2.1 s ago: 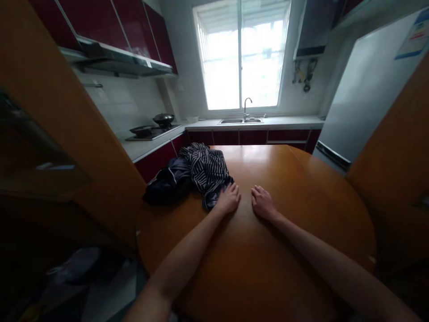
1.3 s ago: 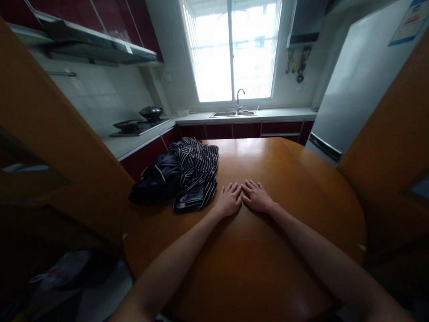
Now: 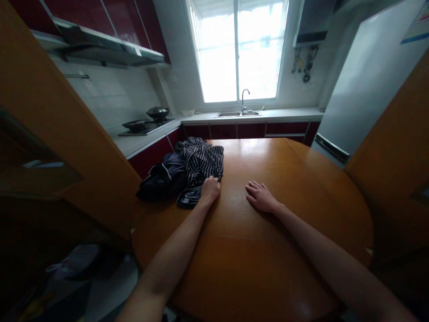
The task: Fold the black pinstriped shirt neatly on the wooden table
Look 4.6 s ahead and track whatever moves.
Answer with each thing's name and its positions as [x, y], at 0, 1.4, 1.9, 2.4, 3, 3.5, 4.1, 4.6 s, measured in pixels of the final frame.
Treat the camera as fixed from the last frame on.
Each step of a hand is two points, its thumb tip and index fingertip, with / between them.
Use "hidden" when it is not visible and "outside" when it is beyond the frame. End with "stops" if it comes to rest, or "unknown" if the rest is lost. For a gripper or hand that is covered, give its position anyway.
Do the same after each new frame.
black pinstriped shirt: [203, 167] [234, 182] [235, 183] [239, 186] [247, 196] [242, 196] [254, 195] [253, 196]
left hand: [218, 182]/[219, 183] [223, 185]/[222, 179] [224, 185]/[224, 179] [229, 188]/[230, 181] [236, 188]/[240, 188] [220, 184]/[218, 182] [222, 184]/[225, 180] [207, 174]/[206, 175]
right hand: [247, 197]/[245, 187] [257, 187]/[254, 189] [261, 187]/[257, 184] [266, 195]/[263, 198] [274, 183]/[273, 180] [271, 181]/[273, 178] [304, 175]/[315, 174] [287, 180]/[290, 176]

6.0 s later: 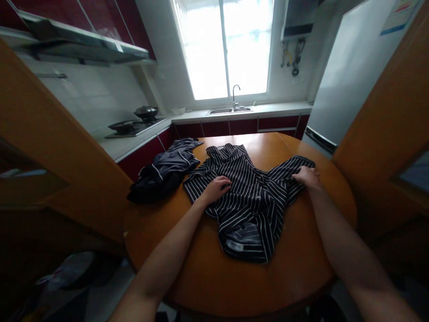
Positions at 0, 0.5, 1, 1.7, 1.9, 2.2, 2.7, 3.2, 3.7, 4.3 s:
black pinstriped shirt: [245, 190] [243, 189] [242, 185] [241, 184] [241, 184] [242, 185] [235, 179] [234, 179] [233, 189] [241, 201]
left hand: [230, 187]/[232, 185] [219, 183]/[225, 183] [201, 177]/[204, 179] [202, 180]/[198, 175] [203, 181]/[199, 173] [205, 183]/[207, 179] [182, 152]/[181, 150] [204, 218]/[211, 201] [218, 259]/[220, 255] [209, 156]/[208, 158]
right hand: [292, 176]/[298, 172] [290, 181]/[292, 178] [308, 169]/[309, 168] [281, 170]/[279, 169] [279, 173]/[278, 173] [277, 176]/[277, 176] [275, 175]/[275, 176] [266, 175]/[264, 177] [272, 206]/[268, 206] [256, 154]/[255, 154]

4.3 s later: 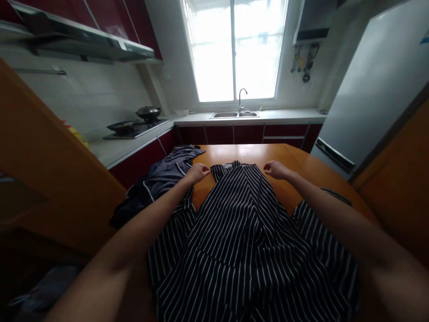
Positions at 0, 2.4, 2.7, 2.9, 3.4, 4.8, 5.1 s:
black pinstriped shirt: [245, 228] [251, 222] [251, 223] [251, 223] [248, 213] [250, 207] [247, 230]
left hand: [211, 172]/[210, 173] [226, 146]/[226, 147] [233, 159]/[231, 156] [226, 159]/[226, 157] [215, 157]/[214, 151] [197, 269]/[198, 278] outside
right hand: [265, 171]/[263, 171] [283, 150]/[284, 150] unknown

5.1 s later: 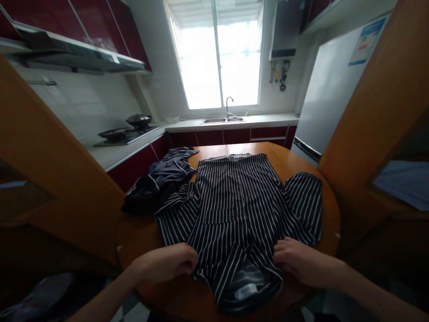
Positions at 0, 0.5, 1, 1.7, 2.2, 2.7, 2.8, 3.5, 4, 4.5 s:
black pinstriped shirt: [238, 206] [239, 216] [238, 217] [239, 218] [241, 221] [240, 222] [240, 215] [241, 205] [241, 206] [241, 202]
left hand: [188, 272]/[190, 279] [207, 173]/[205, 176] [223, 160]/[221, 161] [226, 156]/[223, 155] [204, 159]/[203, 158] unknown
right hand: [287, 267]/[282, 276] [262, 167]/[262, 170] [243, 159]/[243, 160] [239, 156]/[240, 156] [262, 154]/[263, 155] [263, 158]/[264, 157] [265, 157]/[266, 156] [234, 164]/[233, 159] stops

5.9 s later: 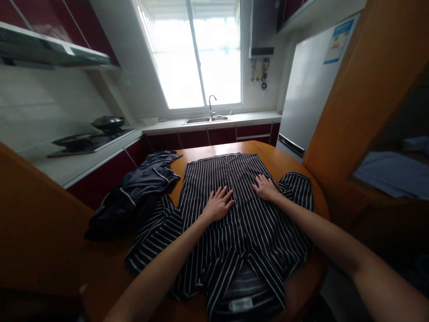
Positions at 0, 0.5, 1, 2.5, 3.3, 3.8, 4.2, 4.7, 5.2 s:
left hand: [234, 201]/[232, 191] [233, 199]/[232, 191] [223, 277]/[246, 239] outside [234, 237]/[237, 219] [257, 215]/[259, 204] [258, 218]/[260, 205] unknown
right hand: [253, 185]/[257, 177] [254, 184]/[256, 177] [256, 185]/[256, 177] [293, 302]/[275, 287] [254, 252]/[248, 229] [302, 184]/[302, 180] [307, 184]/[313, 179] [317, 183]/[320, 179] [246, 179]/[248, 172]

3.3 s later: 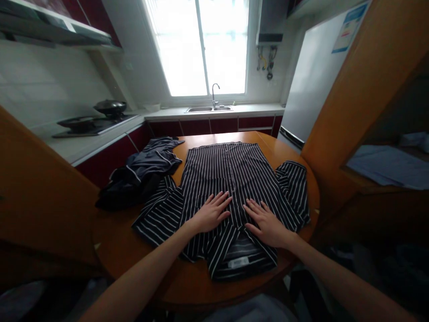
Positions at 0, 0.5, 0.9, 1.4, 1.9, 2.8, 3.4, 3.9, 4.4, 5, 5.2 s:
left hand: [229, 213]/[233, 199] [252, 196]/[254, 187] [253, 198]/[255, 188] unknown
right hand: [246, 225]/[243, 207] [296, 172]/[297, 168] [302, 172]/[308, 168] [311, 172]/[314, 168] [244, 165]/[247, 160] [249, 148]/[251, 145] [235, 157]/[233, 152] [226, 149]/[226, 144] [200, 179]/[191, 172] [193, 158]/[190, 154] [195, 152]/[193, 146]

